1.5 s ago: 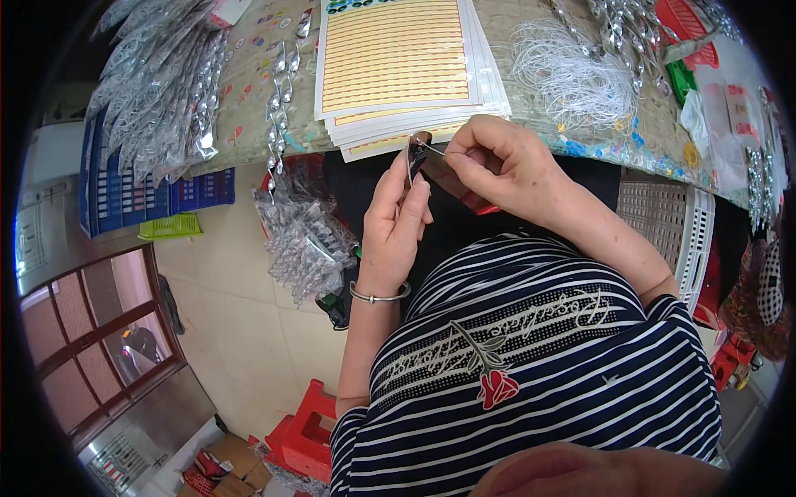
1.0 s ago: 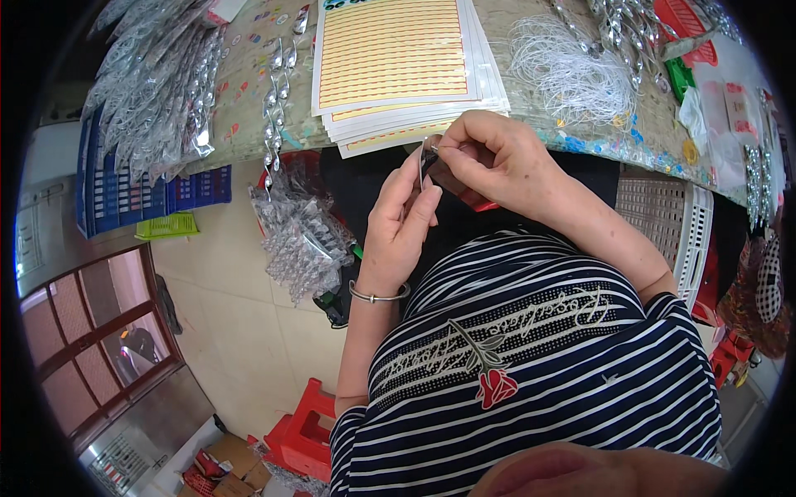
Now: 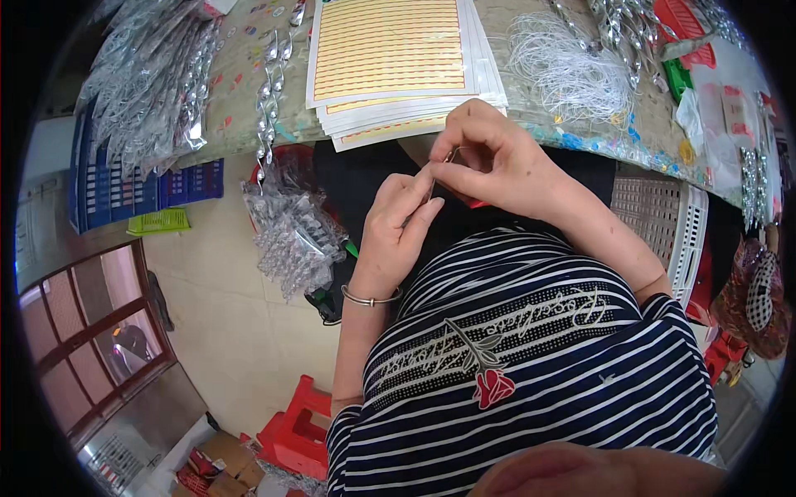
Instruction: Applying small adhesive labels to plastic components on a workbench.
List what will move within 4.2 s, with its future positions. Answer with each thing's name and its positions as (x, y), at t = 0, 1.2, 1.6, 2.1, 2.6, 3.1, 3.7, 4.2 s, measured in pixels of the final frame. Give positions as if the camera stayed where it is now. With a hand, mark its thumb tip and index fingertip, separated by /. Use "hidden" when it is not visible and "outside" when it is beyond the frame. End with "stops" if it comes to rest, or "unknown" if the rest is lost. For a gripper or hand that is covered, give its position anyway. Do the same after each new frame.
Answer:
twisted silver rod: (429, 193) (327, 285) (348, 267) (355, 248) (360, 240) stops
white string: (450, 157) (455, 187) (453, 165) (478, 154) (453, 158) (464, 154) (452, 169) (453, 160)
left hand: (436, 206)/(435, 164) (393, 207)/(399, 201) (440, 179)/(448, 169) (438, 186)/(445, 182) (449, 170)/(457, 162) (452, 175)/(460, 167) (454, 180)/(460, 175) (452, 173)/(459, 164)
right hand: (444, 160)/(447, 159) (530, 163)/(527, 158) (475, 164)/(474, 165) (513, 124)/(512, 124) (471, 160)/(470, 161) (474, 138)/(464, 142) (465, 164)/(464, 162) (466, 154)/(464, 153)

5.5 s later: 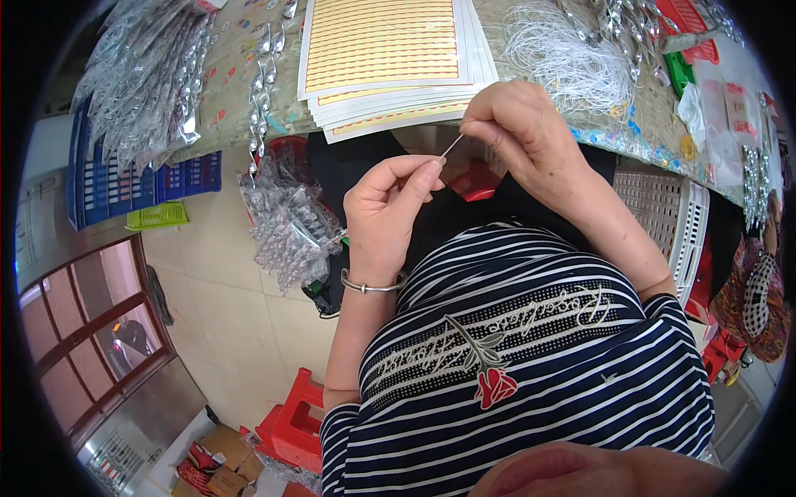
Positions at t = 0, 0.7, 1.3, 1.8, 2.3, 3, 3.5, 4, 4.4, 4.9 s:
white string: (451, 145) (443, 148) (427, 149) (432, 164) (426, 154) (433, 157) (432, 156) (440, 163) (457, 161) (476, 158)
left hand: (433, 168)/(436, 159) (434, 168)/(436, 159) (427, 165)/(432, 162) (435, 174)/(438, 179) (429, 171)/(432, 169) (435, 174)/(434, 166) (426, 171)/(434, 165) (437, 173)/(440, 167) (445, 176)/(449, 168) (447, 201)/(449, 195)
right hand: (474, 127)/(477, 126) (466, 150)/(467, 160) (454, 163)/(455, 158) (438, 151)/(440, 157) (455, 156)/(448, 151) (449, 166)/(448, 157) (449, 162)/(445, 160) (452, 164)/(450, 161) (462, 154)/(455, 158) (547, 65)/(542, 74)

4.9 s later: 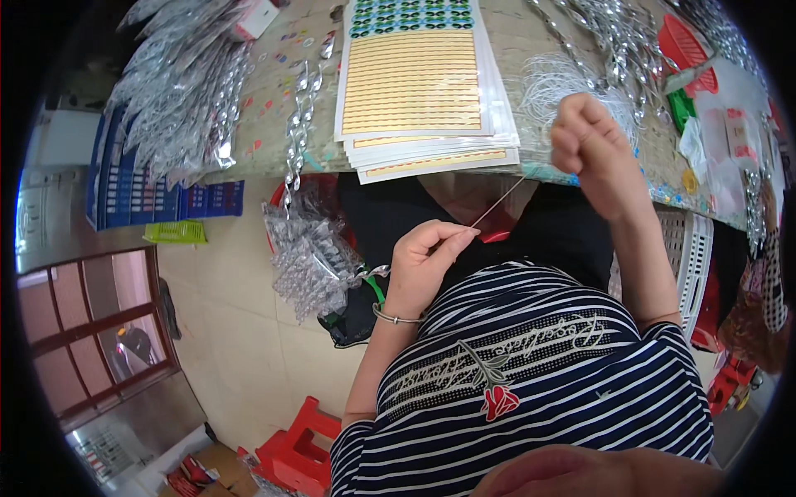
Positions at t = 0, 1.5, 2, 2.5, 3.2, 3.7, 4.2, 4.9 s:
twisted silver rod: (382, 270) (302, 81) (299, 107) stops
twisted silver rod: hidden hidden (494, 32) (383, 58) (326, 95) (479, 177) (442, 193) (457, 191)
white string: hidden hidden hidden hidden hidden (506, 165) (526, 198) hidden
left hand: (470, 240)/(472, 235) (296, 121)/(291, 101) (370, 78)/(355, 60) (380, 35)/(370, 17) (340, 79)/(328, 53) (494, 199)/(497, 184) (461, 206)/(463, 201) (476, 208)/(474, 205)
right hand: (561, 120)/(557, 128) (594, 22)/(597, 31) (527, 79)/(527, 84) (523, 86)/(516, 71) (539, 141)/(540, 132) (522, 177)/(522, 173) (538, 200)/(540, 200) (490, 211)/(483, 194)

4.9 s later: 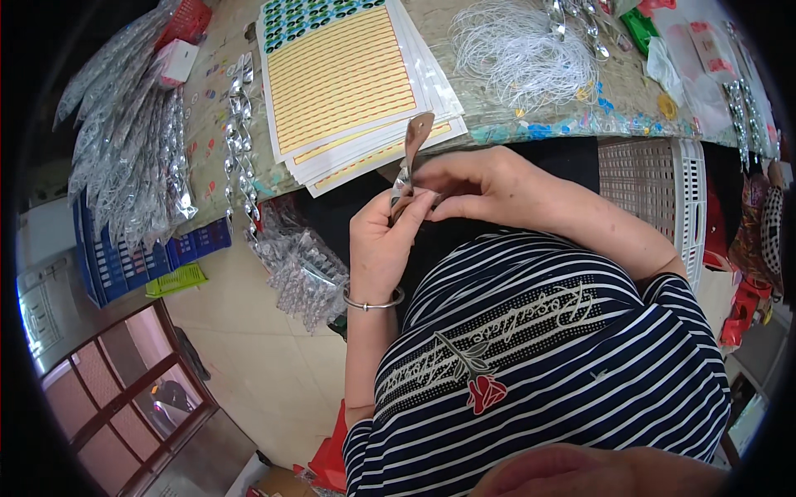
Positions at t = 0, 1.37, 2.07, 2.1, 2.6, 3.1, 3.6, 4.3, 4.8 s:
twisted silver rod: (403, 184) (424, 188) (420, 224) (420, 224) (420, 195) (412, 211) (415, 211) (403, 204) (397, 203)
white string: hidden (414, 143) (437, 206) (438, 203) (446, 154) (429, 184) (431, 196) (432, 209) (428, 201)
left hand: (426, 197)/(426, 193) (426, 204)/(413, 157) (443, 213)/(420, 166) (443, 214)/(420, 166) (423, 215)/(410, 172) (440, 215)/(437, 199) (444, 216)/(444, 211) (430, 215)/(429, 215) (417, 211)/(420, 203)
right hand: (440, 197)/(429, 181) (431, 142)/(422, 145) (439, 191)/(433, 174) (439, 188)/(435, 172) (466, 154)/(457, 144) (437, 185)/(421, 185) (432, 181)/(416, 184) (446, 213)/(445, 205) (449, 206)/(449, 199)

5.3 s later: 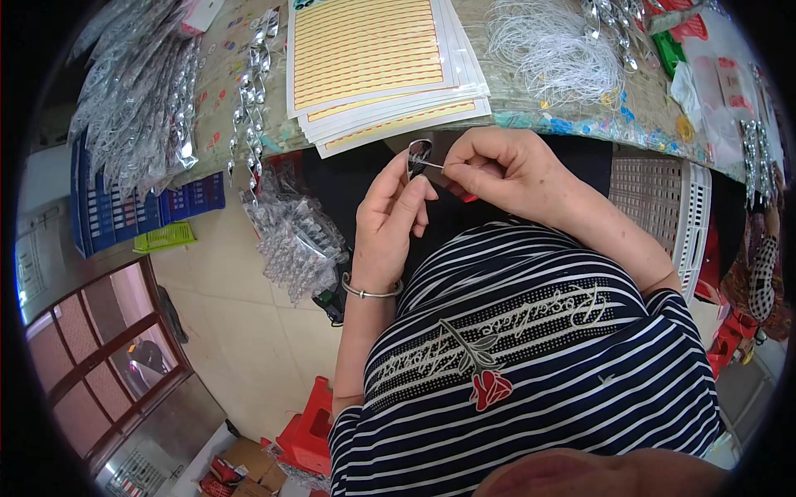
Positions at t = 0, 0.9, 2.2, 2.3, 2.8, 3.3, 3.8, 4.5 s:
twisted silver rod: (414, 168) (414, 170) hidden hidden (390, 216) (346, 268) stops
white string: (432, 164) (433, 161) hidden hidden (452, 177) (433, 146) (451, 157) (432, 157)
left hand: (420, 178)/(416, 147) (422, 181)/(416, 149) (443, 189)/(449, 174) (442, 186)/(449, 174) (386, 205)/(394, 196) (443, 166)/(452, 158) (439, 181)/(451, 172) (442, 175)/(451, 165)
right hand: (456, 173)/(458, 172) (457, 177)/(464, 180) (439, 163)/(431, 168) (439, 162)/(431, 166) (524, 146)/(525, 147) (462, 151)/(465, 150) (472, 140)/(473, 144) (460, 157)/(466, 154)

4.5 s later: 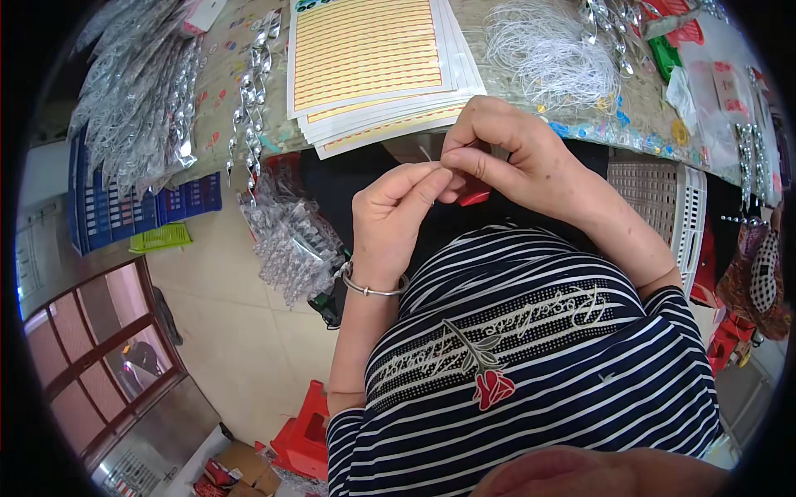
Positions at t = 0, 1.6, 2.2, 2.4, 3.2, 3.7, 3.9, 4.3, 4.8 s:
white string: (430, 158) (452, 179) (439, 160) (445, 152) (433, 164) (421, 160) (429, 159) (436, 163) (428, 161)
left hand: (440, 176)/(448, 166) (450, 190)/(457, 182) (438, 176)/(444, 166) (429, 179)/(431, 168) (432, 179)/(435, 170) stops
right hand: (458, 158)/(463, 156) (454, 171)/(449, 167) (451, 156)/(451, 157) (469, 130)/(468, 124) (459, 176)/(451, 168) (457, 188)/(437, 178) (452, 182)/(444, 176) (449, 158)/(456, 160) (440, 153)/(435, 161)

